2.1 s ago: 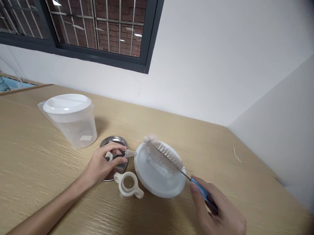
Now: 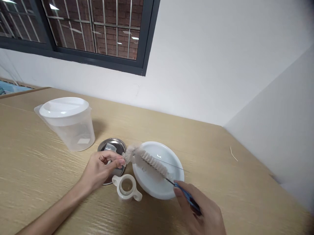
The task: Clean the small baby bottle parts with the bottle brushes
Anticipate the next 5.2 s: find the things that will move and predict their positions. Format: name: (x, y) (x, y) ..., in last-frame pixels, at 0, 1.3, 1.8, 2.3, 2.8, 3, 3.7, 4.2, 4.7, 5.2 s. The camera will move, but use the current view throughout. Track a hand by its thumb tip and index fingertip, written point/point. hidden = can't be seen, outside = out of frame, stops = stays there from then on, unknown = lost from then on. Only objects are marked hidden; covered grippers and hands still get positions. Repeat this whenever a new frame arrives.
large bottle brush with blue handle: (162, 176) (171, 170) (172, 172) (169, 172) (165, 173) (168, 172) (168, 172) (167, 173) (167, 174) (171, 173)
left hand: (126, 159)/(123, 163) (122, 155)/(121, 161) (127, 163)/(124, 151) (122, 161)/(124, 155) (121, 161)/(125, 159) (119, 161)/(124, 160) (119, 159)/(123, 159) (119, 158)/(122, 157) (120, 158)/(122, 157) (122, 155)/(122, 153)
right hand: (179, 190)/(177, 186) (185, 187)/(183, 183) (187, 190)/(184, 185) (184, 188)/(181, 183) (180, 190)/(177, 186) (184, 188)/(180, 185) (184, 187)/(181, 184) (183, 189)/(180, 185) (185, 190)/(181, 185) (187, 188)/(183, 185)

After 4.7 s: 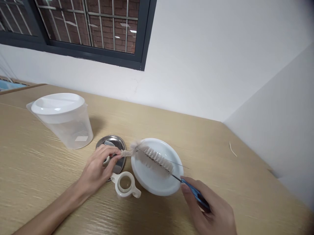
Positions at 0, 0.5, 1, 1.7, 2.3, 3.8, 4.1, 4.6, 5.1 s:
large bottle brush with blue handle: (167, 170) (170, 169) (174, 168) (172, 168) (173, 168) (165, 173) stops
clear silicone bottle nipple: (126, 153) (124, 150) (121, 147) (120, 146) (121, 145) (124, 158) (123, 156) stops
left hand: (118, 155)/(120, 154) (120, 153)/(120, 150) (120, 151)/(119, 142) (117, 147)/(122, 145) (119, 149)/(122, 148) (124, 157)/(121, 159) (124, 156)/(120, 159) (123, 156)/(120, 158) (122, 154)/(119, 158)

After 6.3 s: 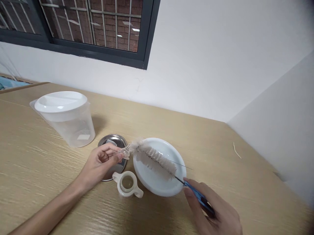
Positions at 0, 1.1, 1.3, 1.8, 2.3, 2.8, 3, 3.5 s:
large bottle brush with blue handle: (169, 172) (173, 170) (173, 172) (173, 170) (171, 170) (170, 171) (177, 168) (163, 172)
left hand: (124, 153)/(122, 155) (124, 161)/(125, 156) (124, 160)/(126, 156) (125, 160)/(124, 157) (126, 160)/(123, 155) (126, 158)/(121, 154) stops

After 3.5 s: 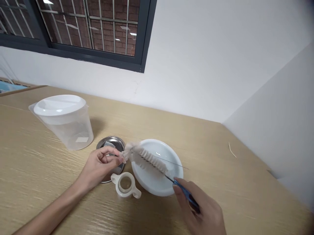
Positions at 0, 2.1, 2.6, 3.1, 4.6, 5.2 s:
large bottle brush with blue handle: (160, 172) hidden (172, 167) hidden (187, 168) (187, 168)
clear silicone bottle nipple: (125, 156) (125, 152) (117, 145) (114, 156) hidden (115, 160)
thin wire straw brush: (173, 163) (173, 163) (173, 163) hidden (189, 167) (191, 162)
bottle straw with round cap and white weight: hidden hidden hidden (155, 164) (166, 167) (158, 139)
left hand: (125, 156)/(118, 156) (122, 153)/(123, 149) (112, 144)/(115, 140) (113, 159)/(115, 154) (162, 172)/(168, 168) (167, 147)/(162, 139)

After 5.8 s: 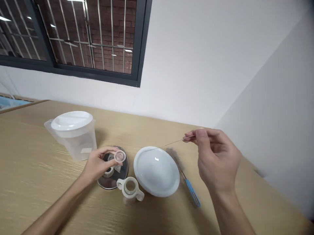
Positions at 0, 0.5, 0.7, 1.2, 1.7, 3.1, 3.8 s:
thin wire straw brush: (172, 143) (134, 146) (133, 145) (124, 148) (119, 150) (126, 147) (138, 143)
right hand: (198, 130)/(193, 135) (153, 127)/(150, 131) (150, 127)/(147, 132) (131, 134)/(128, 139) (120, 141)/(117, 145) (130, 135)/(128, 140) (156, 123)/(153, 128)

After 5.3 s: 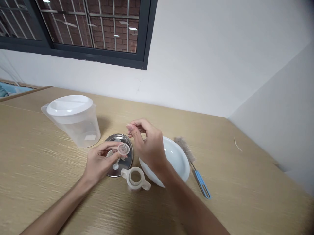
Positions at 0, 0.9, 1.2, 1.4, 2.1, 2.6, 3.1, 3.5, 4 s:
thin wire straw brush: (127, 139) (122, 140) (129, 138) (133, 137) (149, 131) (139, 135) (128, 139) (124, 139) (120, 140)
bottle straw with round cap and white weight: (124, 149) (121, 147) (124, 149) (125, 150) (124, 151) (125, 152) (124, 150) (122, 148) (119, 145)
right hand: (130, 126)/(129, 131) (122, 132)/(121, 137) (132, 124)/(130, 129) (141, 118)/(139, 124) (175, 104)/(171, 110) (152, 113)/(149, 118) (132, 124)/(131, 129) (126, 129)/(124, 133) (120, 134)/(118, 139)

